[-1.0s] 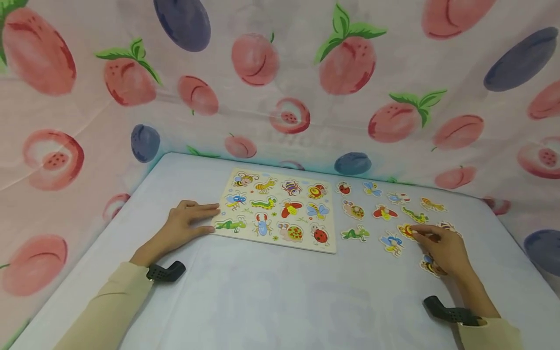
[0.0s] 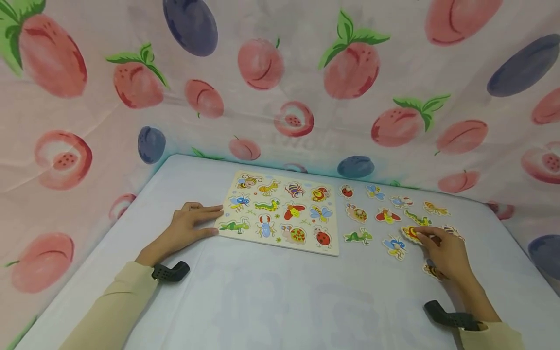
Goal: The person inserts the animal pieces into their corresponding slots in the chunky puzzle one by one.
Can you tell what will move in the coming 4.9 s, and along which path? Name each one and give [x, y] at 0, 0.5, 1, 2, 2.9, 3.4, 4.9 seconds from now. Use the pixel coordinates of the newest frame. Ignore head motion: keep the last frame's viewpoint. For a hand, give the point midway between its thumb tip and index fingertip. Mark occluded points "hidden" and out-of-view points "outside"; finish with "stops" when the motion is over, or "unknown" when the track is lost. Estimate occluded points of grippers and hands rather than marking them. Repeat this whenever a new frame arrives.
yellow and red bug puzzle piece: [412, 234] [408, 225] [392, 211] [353, 194] [340, 192] [331, 192] [319, 195]
right hand: [418, 232] [413, 224] [395, 209] [359, 194] [343, 191] [335, 191] [323, 193]

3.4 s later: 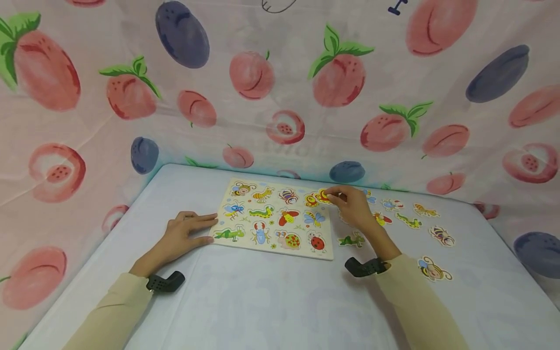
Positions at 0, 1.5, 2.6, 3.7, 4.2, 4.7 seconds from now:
yellow and red bug puzzle piece: [324, 196] [313, 200] stops
right hand: [328, 196] [316, 197] stops

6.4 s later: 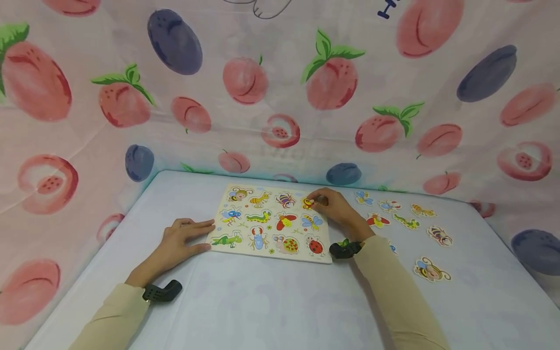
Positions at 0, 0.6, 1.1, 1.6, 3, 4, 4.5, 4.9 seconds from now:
right hand: [311, 202] [320, 199] [346, 197] [366, 200] [396, 209] [430, 208] [434, 215] [429, 232]

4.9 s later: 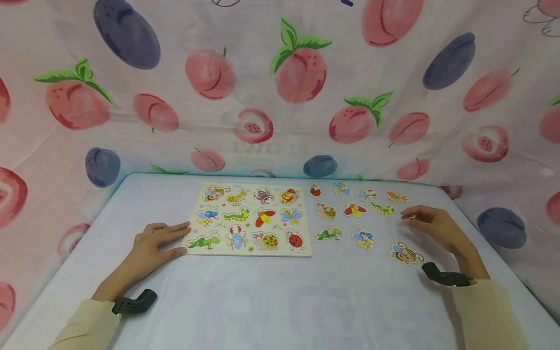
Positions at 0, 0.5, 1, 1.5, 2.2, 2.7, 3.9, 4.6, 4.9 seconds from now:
blue-winged bee puzzle piece: [405, 254] [405, 254] [403, 254] [403, 255] [401, 256] [388, 239] [321, 210] [293, 199] [282, 196]
right hand: [403, 217] [403, 237] [405, 252] [402, 253] [400, 252] [387, 236] [325, 205] [298, 196] [287, 193]

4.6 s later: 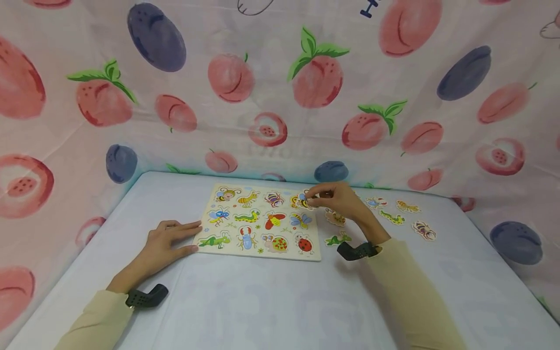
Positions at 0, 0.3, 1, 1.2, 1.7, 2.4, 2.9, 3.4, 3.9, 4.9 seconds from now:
blue-winged bee puzzle piece: [308, 199] [297, 196] [275, 191] [270, 189] [258, 188] [239, 189] [230, 189] [225, 194] stops
right hand: [309, 200] [298, 196] [276, 191] [271, 190] [257, 189] [239, 189] [232, 188] [226, 192] stops

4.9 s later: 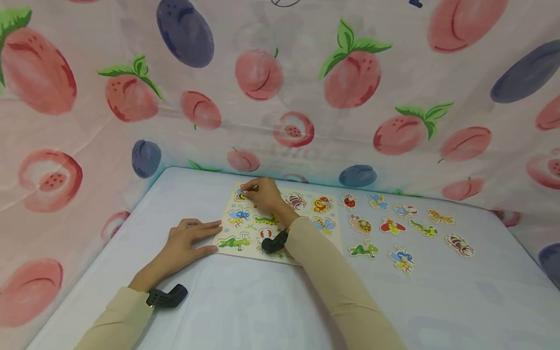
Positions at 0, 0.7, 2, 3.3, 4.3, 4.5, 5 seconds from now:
right hand: [244, 192] [245, 192] [258, 183] [344, 189] [411, 201] [424, 205] [438, 212]

